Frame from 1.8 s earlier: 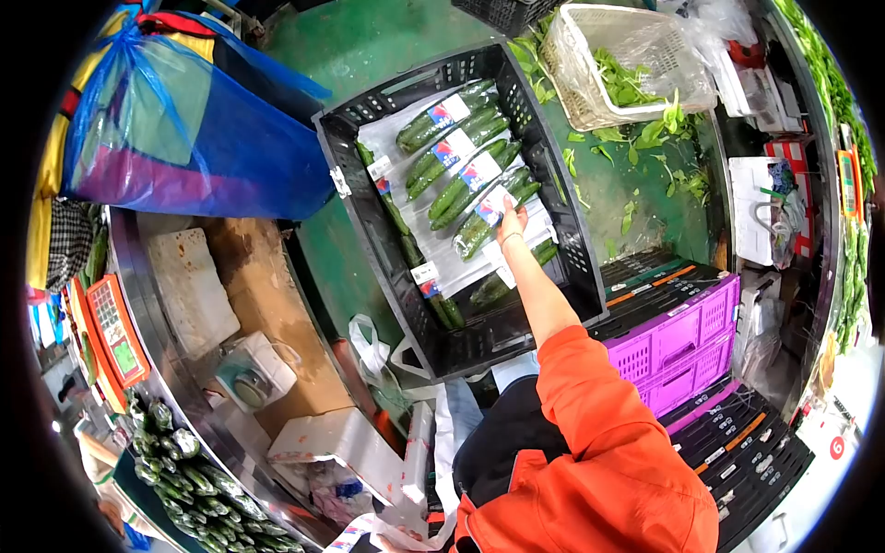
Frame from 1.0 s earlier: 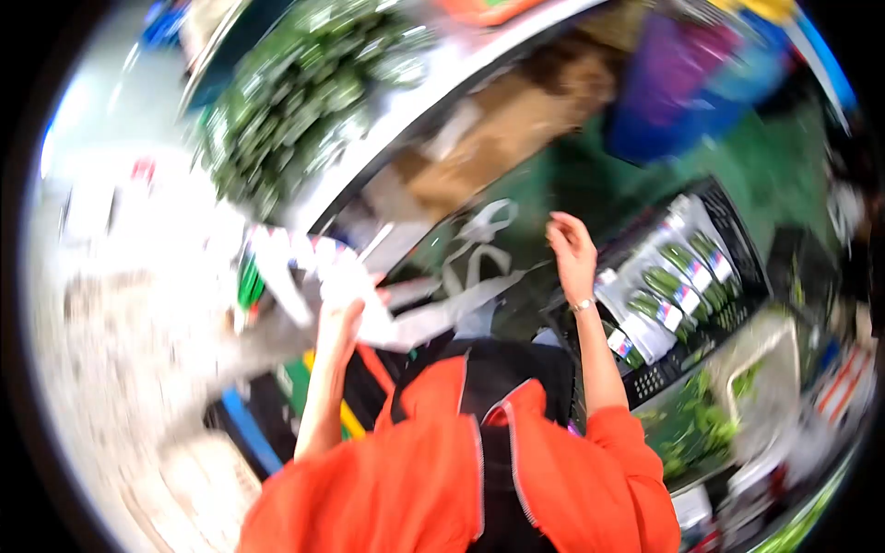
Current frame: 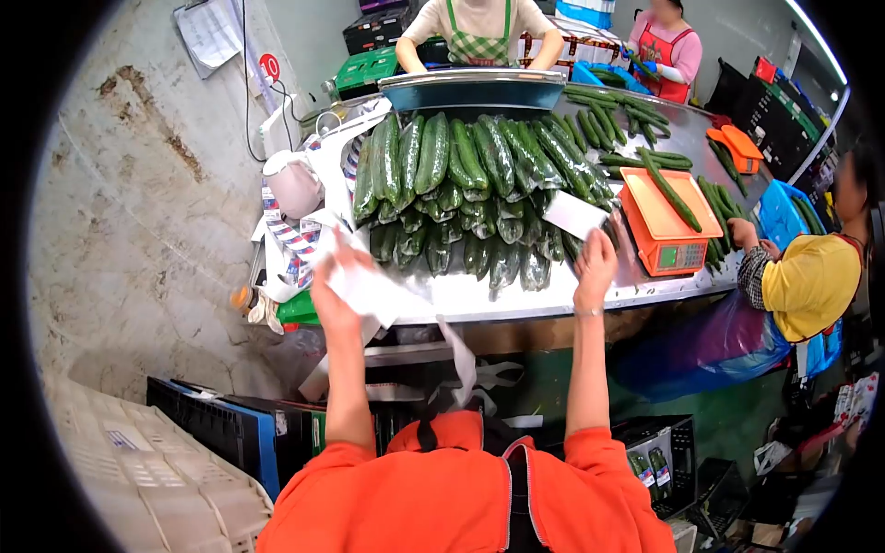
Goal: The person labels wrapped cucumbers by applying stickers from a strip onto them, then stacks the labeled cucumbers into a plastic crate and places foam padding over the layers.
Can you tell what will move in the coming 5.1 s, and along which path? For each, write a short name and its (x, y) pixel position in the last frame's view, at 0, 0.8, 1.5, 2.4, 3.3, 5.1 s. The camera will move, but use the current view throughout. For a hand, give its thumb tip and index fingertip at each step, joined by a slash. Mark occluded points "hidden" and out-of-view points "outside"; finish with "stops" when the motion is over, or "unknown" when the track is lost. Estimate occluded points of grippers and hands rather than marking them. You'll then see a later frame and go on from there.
long white sticker strip: (357, 283) (371, 191) (457, 224) (549, 320) (548, 344) (489, 451)
wrapped cucumber pack: (375, 166) (390, 157) (519, 253) (589, 373) (588, 391) (588, 501)
red, blue and white sticker: (574, 214) (536, 246) (529, 267) (617, 375) (596, 383) (594, 501)
left hand: (335, 256)/(348, 232) (389, 148)/(383, 151) (493, 247)/(503, 241) (576, 354)/(580, 348) (579, 388)/(584, 379) (496, 458)/(486, 450)
right hand: (589, 234)/(582, 232) (551, 255)/(549, 249) (550, 268)/(545, 230) (630, 374)/(631, 341) (627, 374)/(650, 350) (605, 508)/(589, 514)

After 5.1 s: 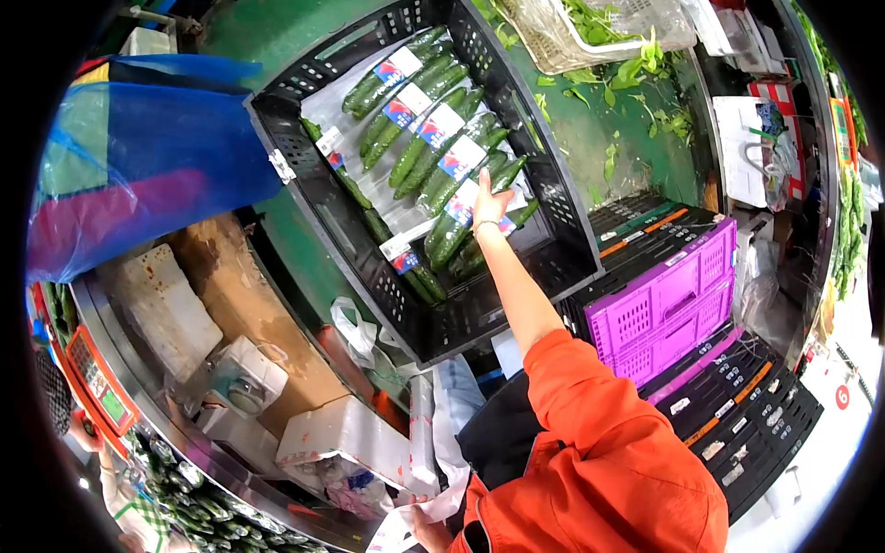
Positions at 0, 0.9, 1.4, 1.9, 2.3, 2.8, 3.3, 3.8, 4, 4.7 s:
long white sticker strip: (408, 518) (373, 486) (386, 500) (397, 499) (398, 502) (398, 498) (393, 509) (431, 539) stops
wrapped cucumber pack: (472, 210) (465, 227) (459, 184) stops
white foam sheet: (408, 145) (408, 145) (411, 164) (415, 156) (417, 159) (417, 159) (416, 167) (415, 160) stops
red, blue and white sticker: (469, 203) (465, 221) (460, 179) stops
left hand: (413, 506)/(413, 495) (371, 472)/(373, 470) (398, 480)/(392, 477) (410, 485)/(403, 478) (407, 487)/(401, 483) (411, 483)/(403, 477) (396, 498)/(399, 485) (427, 539)/(415, 529) (430, 544)/(420, 533) (427, 540)/(426, 525)
right hand: (482, 170)/(501, 184) (497, 201)/(490, 202) (481, 201)/(497, 188) (490, 209)/(495, 215) (505, 222)/(513, 230) (496, 227)/(501, 229) (481, 219)/(481, 219) (495, 200)/(495, 206) (471, 214)/(473, 213) (457, 210)/(463, 207)

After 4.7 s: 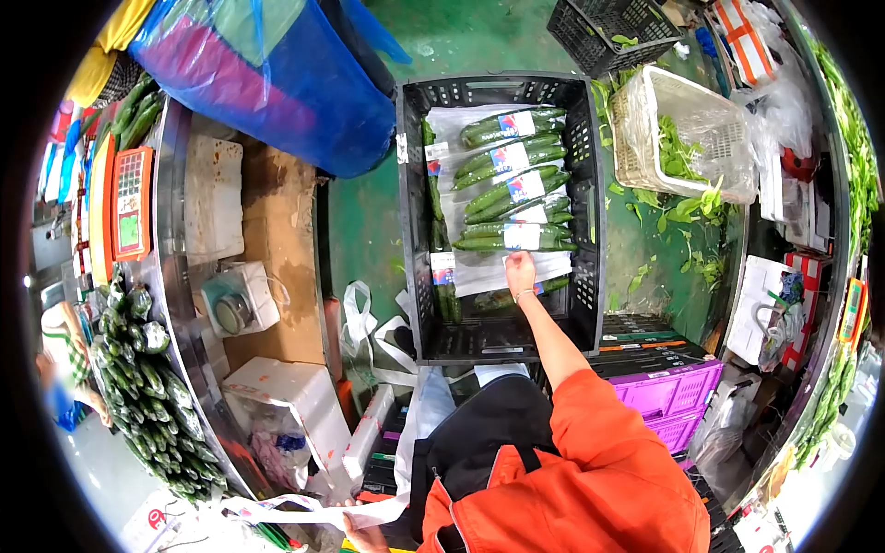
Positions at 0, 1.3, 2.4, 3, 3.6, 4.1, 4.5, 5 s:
long white sticker strip: (346, 516) (355, 504) outside outside outside outside outside (183, 529)
wrapped cucumber pack: (516, 238) (516, 256) hidden hidden (520, 258) stops
red, blue and white sticker: (521, 236) (519, 250) hidden hidden (521, 255) stops
red, blue and white sticker: hidden hidden hidden hidden hidden hidden outside (129, 503)
left hand: (342, 513)/(346, 501) (345, 507)/(349, 497) outside outside outside outside outside (175, 525)/(170, 515)
right hand: (507, 257)/(512, 256) (520, 264)/(498, 244) unknown

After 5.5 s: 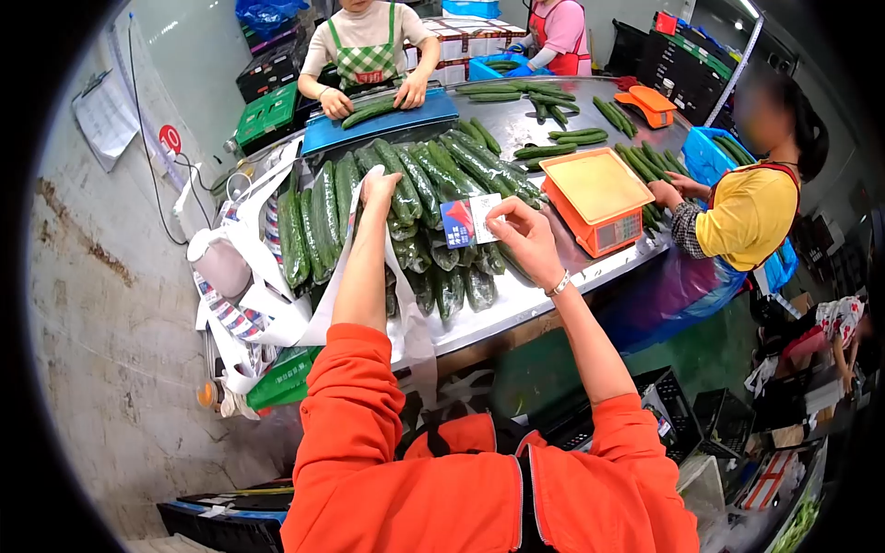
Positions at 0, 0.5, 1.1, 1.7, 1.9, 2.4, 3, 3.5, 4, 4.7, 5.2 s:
long white sticker strip: (368, 187) (353, 197) (429, 263) (475, 292) (501, 322) (494, 392) (466, 429) (470, 432) (425, 428) (404, 442) (359, 420)
wrapped cucumber pack: (393, 181) (403, 186) (487, 271) (527, 292) (550, 316) (598, 455) (582, 488) (583, 486) (590, 486) hidden hidden
red, blue and white sticker: (472, 220) (445, 214) (494, 260) (530, 286) (543, 312) (601, 456) (584, 490) (585, 488) (592, 489) hidden hidden
left hand: (397, 175)/(384, 175) (396, 192)/(391, 183) (455, 264)/(467, 253) (515, 300)/(505, 282) (527, 327)/(523, 330) (513, 375)/(506, 370) (487, 405)/(469, 410) (485, 426)/(469, 423) (442, 418)/(429, 414) (425, 447)/(428, 432) (374, 447)/(384, 423)
right hand: (490, 225)/(492, 221) (464, 203)/(457, 177) (503, 244)/(489, 219) (553, 268)/(586, 243) (554, 309)/(546, 298) (609, 461)/(602, 455) (594, 495)/(584, 496) (594, 497)/(589, 496) (597, 489)/(584, 489) (429, 441)/(416, 433) (364, 333)/(355, 332)

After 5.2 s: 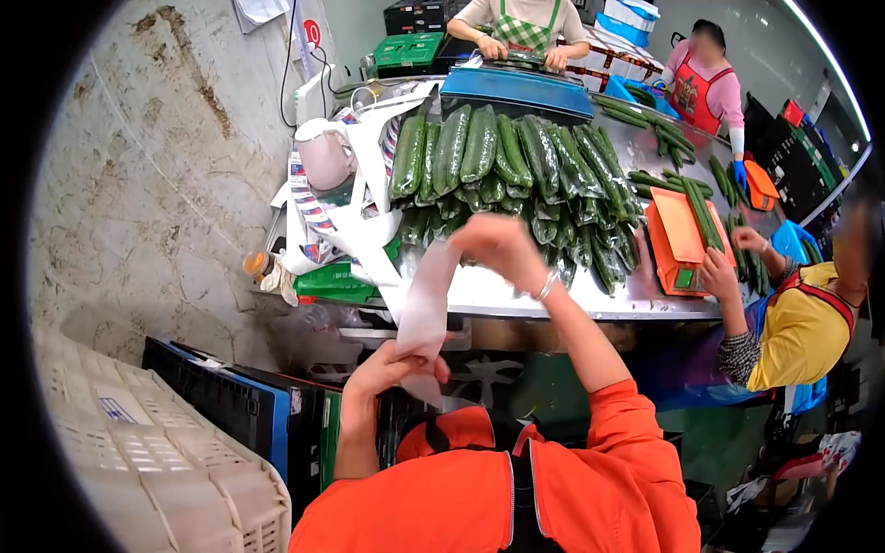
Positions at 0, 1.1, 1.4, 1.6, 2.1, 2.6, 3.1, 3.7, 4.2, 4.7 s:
long white sticker strip: (422, 325) (377, 153) (403, 179) (432, 203) (475, 232) (477, 240) (490, 298) (477, 384) (465, 391) (467, 395)
wrapped cucumber pack: (408, 155) (413, 148) (454, 177) (488, 209) (525, 242) (532, 247) (529, 286) (559, 505) (536, 513) (534, 513)
red, blue and white sticker: hidden (483, 177) (464, 165) (491, 191) (535, 223) (534, 240) (535, 289) (567, 512) (541, 517) (540, 518)
left hand: (419, 361)/(440, 341) (409, 150)/(400, 143) (434, 196)/(437, 179) (465, 225)/(475, 209) (507, 243)/(509, 233) (515, 251)/(519, 242) (514, 304)/(513, 309) (501, 375)/(495, 373) (484, 379)/(476, 376) (479, 376)/(472, 377)
right hand: (470, 245)/(462, 240) (502, 174)/(501, 153) (484, 157)/(475, 132) (508, 181)/(495, 154) (546, 214)/(537, 187) (545, 227)/(550, 198) (554, 285)/(554, 280) (573, 516)/(566, 516) (548, 521)/(535, 522) (544, 518)/(533, 526)

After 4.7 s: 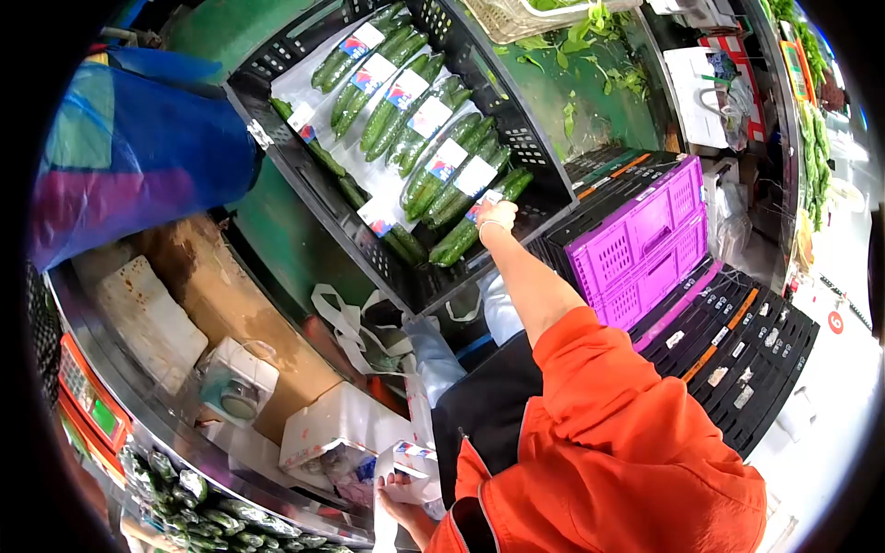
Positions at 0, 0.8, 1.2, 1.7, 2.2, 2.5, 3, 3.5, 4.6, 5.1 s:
long white sticker strip: (397, 470) (388, 459) (385, 450) (384, 451) (380, 450) (380, 450) (381, 450) (381, 455) outside outside
left hand: (376, 492)/(378, 477) (377, 491)/(381, 476) (379, 493)/(382, 479) (380, 492)/(383, 479) (380, 493)/(383, 481) (382, 491)/(385, 478) (385, 494)/(388, 481) (390, 492)/(392, 479) outside outside
right hand: (484, 201)/(504, 209) (486, 201)/(503, 208) (479, 197)/(496, 206) (478, 199)/(486, 205) (483, 197)/(493, 207) (482, 198)/(500, 207) (481, 201)/(492, 209) (474, 210)/(490, 214) outside outside

